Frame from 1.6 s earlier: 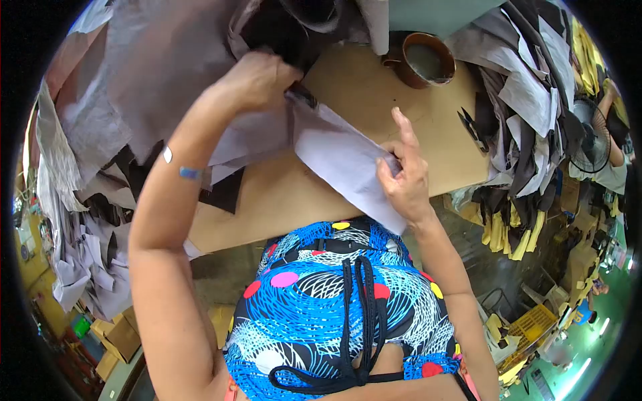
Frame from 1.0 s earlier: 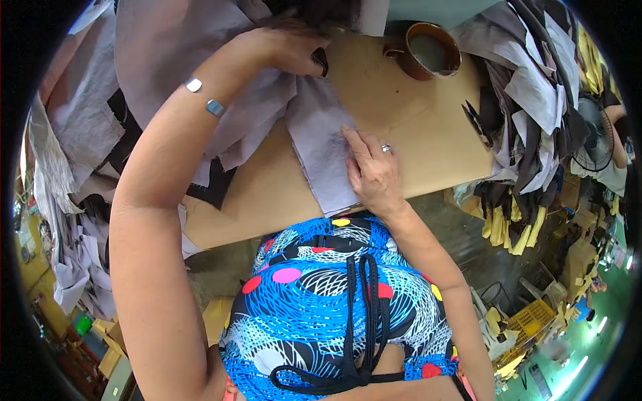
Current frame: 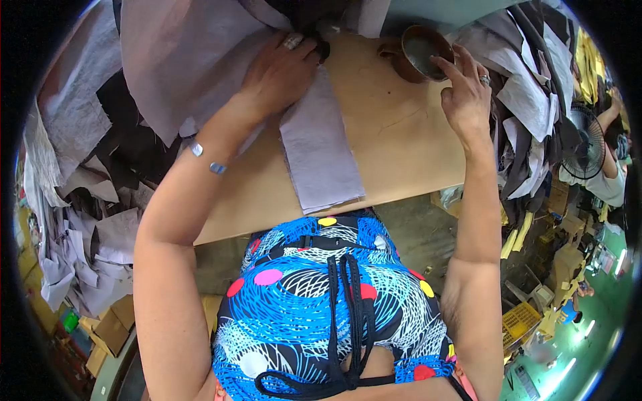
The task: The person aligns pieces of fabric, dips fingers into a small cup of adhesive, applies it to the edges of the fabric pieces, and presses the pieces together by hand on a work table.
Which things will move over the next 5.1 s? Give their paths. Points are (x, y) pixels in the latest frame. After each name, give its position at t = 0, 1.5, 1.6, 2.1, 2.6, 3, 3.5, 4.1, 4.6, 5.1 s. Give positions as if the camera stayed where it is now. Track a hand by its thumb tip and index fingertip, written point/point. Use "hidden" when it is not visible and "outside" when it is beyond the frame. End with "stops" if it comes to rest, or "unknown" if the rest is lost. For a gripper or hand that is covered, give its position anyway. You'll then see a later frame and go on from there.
dark brown and lilac sewn fabric piece: (251, 55) (232, 63) (230, 65) (231, 67) (230, 65) (234, 63) (233, 64) (230, 70) stops
left hand: (307, 72)/(313, 54) (288, 65)/(289, 47) (292, 69)/(290, 50) (281, 68)/(293, 50) (280, 67)/(292, 50) (280, 63)/(296, 49) (276, 63)/(295, 49) (282, 63)/(295, 49) stops
right hand: (454, 84)/(438, 58) (331, 100)/(319, 72) (330, 98)/(314, 73) (337, 97)/(320, 81) (351, 119)/(327, 105) (359, 134)/(341, 121) (451, 81)/(438, 71) (353, 129)/(332, 122) (369, 153)/(352, 145) (374, 188)/(358, 175)

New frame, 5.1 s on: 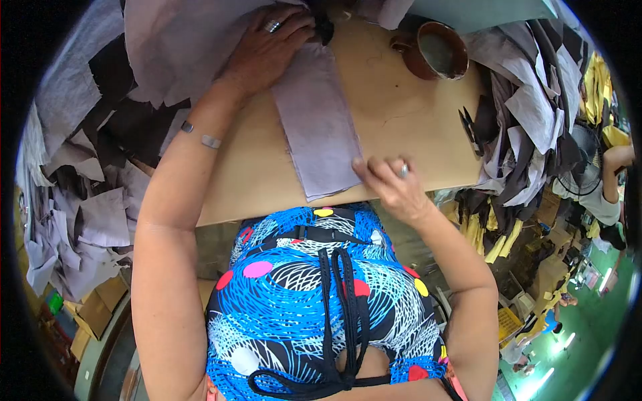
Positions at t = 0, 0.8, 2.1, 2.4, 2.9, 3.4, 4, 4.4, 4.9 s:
dark brown and lilac sewn fabric piece: (236, 45) outside hidden hidden hidden hidden hidden hidden hidden
dark brown and lilac sewn fabric piece: hidden (554, 67) (554, 67) (554, 67) (554, 67) (555, 58) (590, 180) (433, 197) (234, 167)
left hand: (293, 49)/(307, 34) (294, 31)/(318, 12) unknown
right hand: (375, 183)/(360, 168) (415, 151)/(415, 123) (406, 155)/(406, 128) (405, 154)/(408, 126) (566, 102)/(588, 94) (585, 104)/(601, 98) (571, 231)/(611, 207) (397, 311)/(435, 295) (389, 201)/(410, 124)

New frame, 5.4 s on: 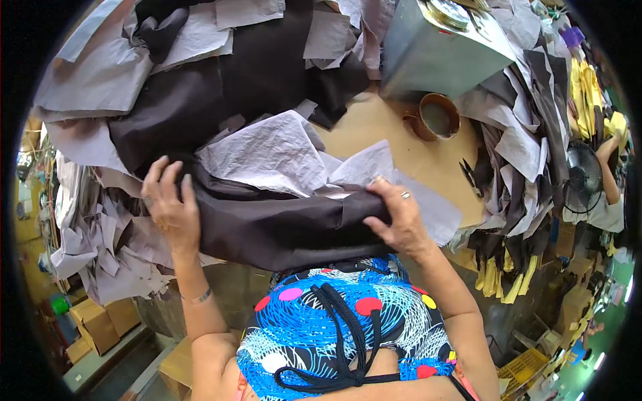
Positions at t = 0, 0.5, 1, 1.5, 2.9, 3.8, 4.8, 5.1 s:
dark brown and lilac sewn fabric piece: (291, 200) (297, 193) (308, 195) (283, 179) (249, 174) (264, 195) (265, 184) (262, 183)
left hand: (189, 176)/(182, 162) (285, 133)/(276, 108) (290, 145)/(282, 117) (214, 131)/(201, 106) (311, 188)/(310, 154) (313, 212)/(309, 191) (318, 199)/(334, 180) (307, 197)/(325, 176)
right hand: (368, 221)/(375, 177) (373, 191)/(394, 150) (371, 186)/(387, 143) (370, 202)/(387, 153) (413, 158)/(400, 98) (466, 170)/(445, 100) (452, 141)/(443, 119) (458, 137)/(450, 122)

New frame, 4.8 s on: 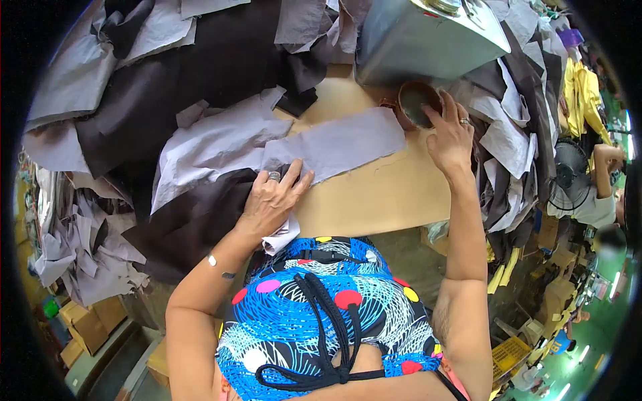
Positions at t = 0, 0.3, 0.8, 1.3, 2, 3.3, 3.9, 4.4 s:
left hand: (291, 191)/(307, 172) (280, 189)/(298, 167) (275, 188)/(298, 170) (277, 188)/(300, 169) (277, 188)/(300, 167) (280, 203)/(294, 186) (276, 209)/(280, 197) (277, 211)/(274, 207)
right hand: (435, 132)/(426, 109) (441, 129)/(433, 112) (396, 163)/(387, 138) (400, 153)/(396, 128) (386, 163)/(373, 142) (365, 172)/(359, 145) (342, 180)/(330, 154) (310, 205)/(288, 184)

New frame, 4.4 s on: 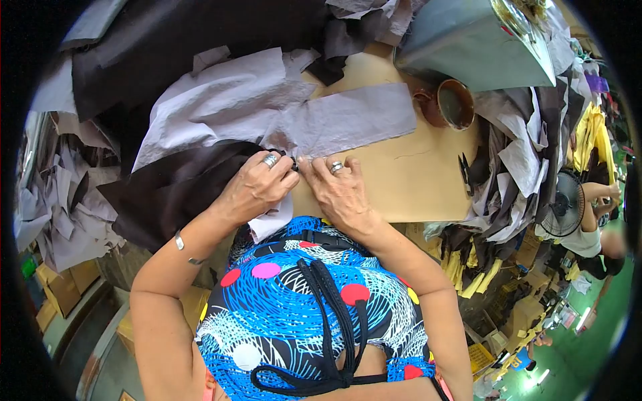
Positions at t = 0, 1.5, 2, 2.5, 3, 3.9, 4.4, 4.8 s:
dark brown and lilac sewn fabric piece: (233, 143) (268, 139) (159, 154) (183, 92) (181, 77) (271, 65) (265, 73) (262, 80)
left hand: (286, 184)/(284, 179) (203, 196)/(217, 172) (68, 203)/(88, 152) (81, 146)/(141, 58) (81, 184)/(107, 97) (165, 100)/(193, 88) (171, 99)/(195, 87) (142, 116)/(170, 91)
right hand: (321, 183)/(302, 155) (355, 105)/(341, 36) (276, 198)/(340, 68) (273, 200)/(298, 127) (322, 200)/(409, 93) (367, 138)/(393, 91) (367, 176)/(413, 126) (391, 165)/(420, 122)

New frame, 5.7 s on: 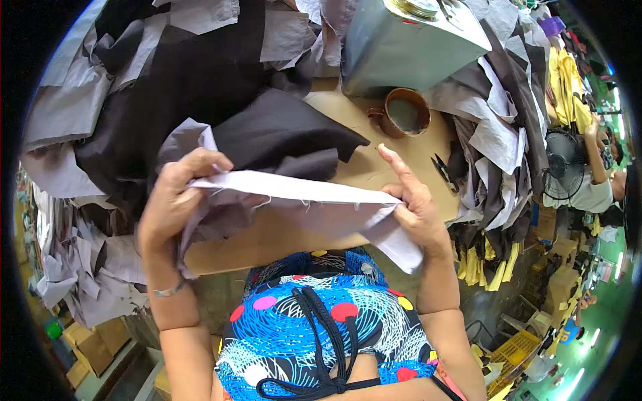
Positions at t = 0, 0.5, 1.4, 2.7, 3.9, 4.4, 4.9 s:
dark brown and lilac sewn fabric piece: (261, 180) (260, 180) (228, 195) stops
left hand: (199, 192)/(224, 172) (318, 231)/(333, 214) (185, 154)/(196, 137) (271, 214)/(283, 194) (277, 208)/(293, 186) stops
right hand: (391, 206)/(385, 146) (375, 184)/(380, 130) (348, 180)/(352, 138) (369, 157)/(352, 134) (387, 177)/(384, 151) (385, 178)/(377, 153) (429, 137)/(416, 115)

